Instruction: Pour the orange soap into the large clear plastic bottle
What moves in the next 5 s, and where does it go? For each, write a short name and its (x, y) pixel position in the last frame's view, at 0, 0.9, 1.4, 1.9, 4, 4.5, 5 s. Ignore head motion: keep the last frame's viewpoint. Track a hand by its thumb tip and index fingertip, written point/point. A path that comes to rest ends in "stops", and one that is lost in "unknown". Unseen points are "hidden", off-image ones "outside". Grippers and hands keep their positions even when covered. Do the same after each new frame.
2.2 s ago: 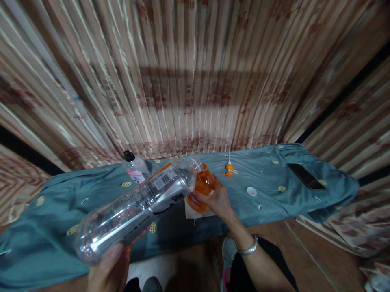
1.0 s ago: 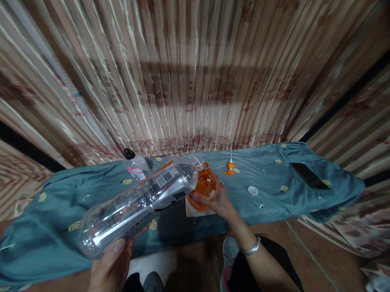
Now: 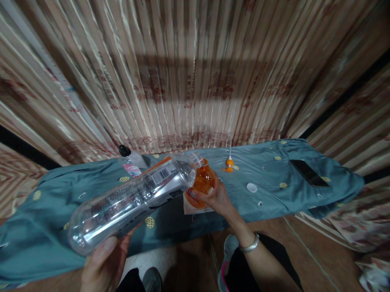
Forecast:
left hand: (117, 222)/(110, 202) (115, 227)/(111, 208) (116, 233)/(109, 217) (120, 237)/(114, 225) unknown

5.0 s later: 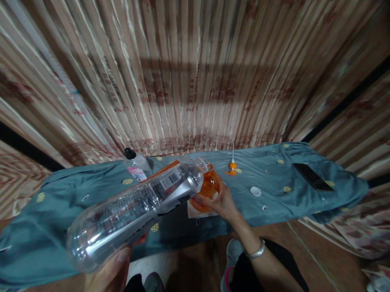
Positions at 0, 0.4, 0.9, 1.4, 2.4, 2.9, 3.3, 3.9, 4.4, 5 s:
left hand: (123, 242)/(123, 232) (118, 245)/(116, 228) (126, 241)/(125, 232) unknown

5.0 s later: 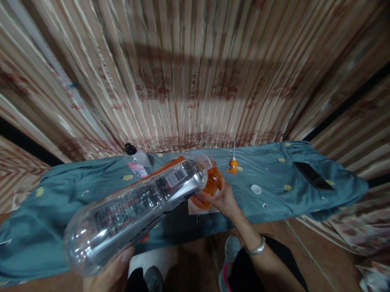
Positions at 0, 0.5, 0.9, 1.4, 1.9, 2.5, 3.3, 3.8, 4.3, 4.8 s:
left hand: (126, 237)/(112, 217) (125, 241)/(115, 224) (125, 241)/(114, 224) (129, 240)/(121, 231) (129, 239)/(113, 228) (131, 236)/(119, 228) stops

